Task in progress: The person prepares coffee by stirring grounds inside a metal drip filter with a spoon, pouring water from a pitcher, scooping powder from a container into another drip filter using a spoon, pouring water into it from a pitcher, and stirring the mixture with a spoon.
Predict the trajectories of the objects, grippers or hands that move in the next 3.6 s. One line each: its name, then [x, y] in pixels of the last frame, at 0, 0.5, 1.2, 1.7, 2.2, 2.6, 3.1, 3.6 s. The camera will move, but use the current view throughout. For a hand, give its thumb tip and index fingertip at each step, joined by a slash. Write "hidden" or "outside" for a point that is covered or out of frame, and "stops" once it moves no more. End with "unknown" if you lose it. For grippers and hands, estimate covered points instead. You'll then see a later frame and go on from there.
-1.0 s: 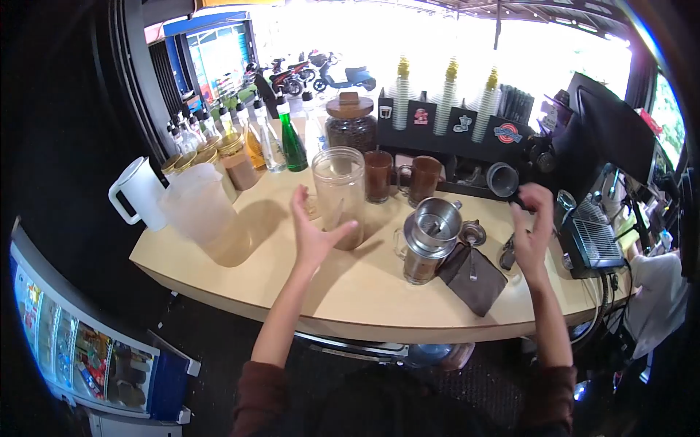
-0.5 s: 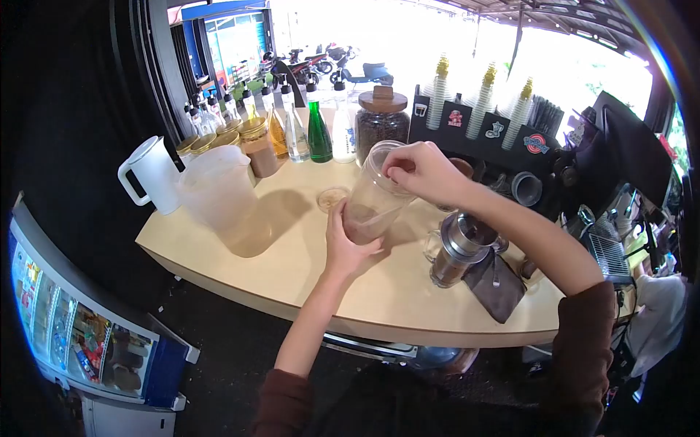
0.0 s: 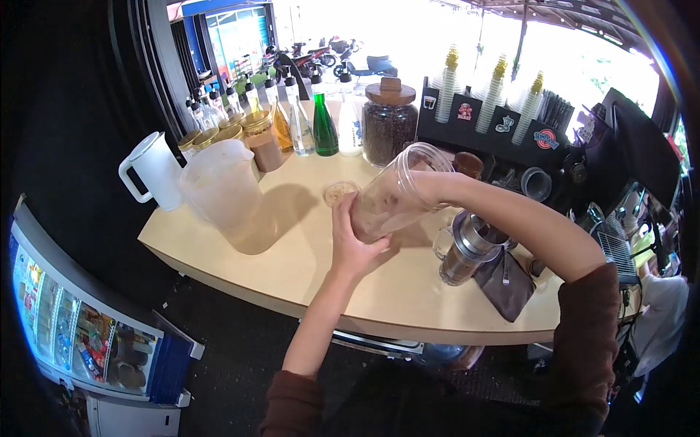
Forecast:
clear plastic powder jar: [398, 194] [398, 194] [400, 196] [395, 193] [376, 193] stops
white plastic spoon: hidden hidden [403, 192] [428, 173] [508, 191] [526, 210] [519, 203] [514, 199]
left hand: [388, 235]/[355, 191] [387, 235]/[356, 192] [392, 236]/[360, 193] [391, 235]/[356, 194] [395, 238]/[358, 202] [398, 234]/[364, 200] stops
right hand: [394, 220]/[381, 215] [402, 207]/[389, 203] [414, 200]/[406, 195] [454, 169]/[446, 170] [533, 193]/[524, 189] [547, 222]/[540, 211] [541, 213]/[533, 203] [537, 210]/[529, 200]

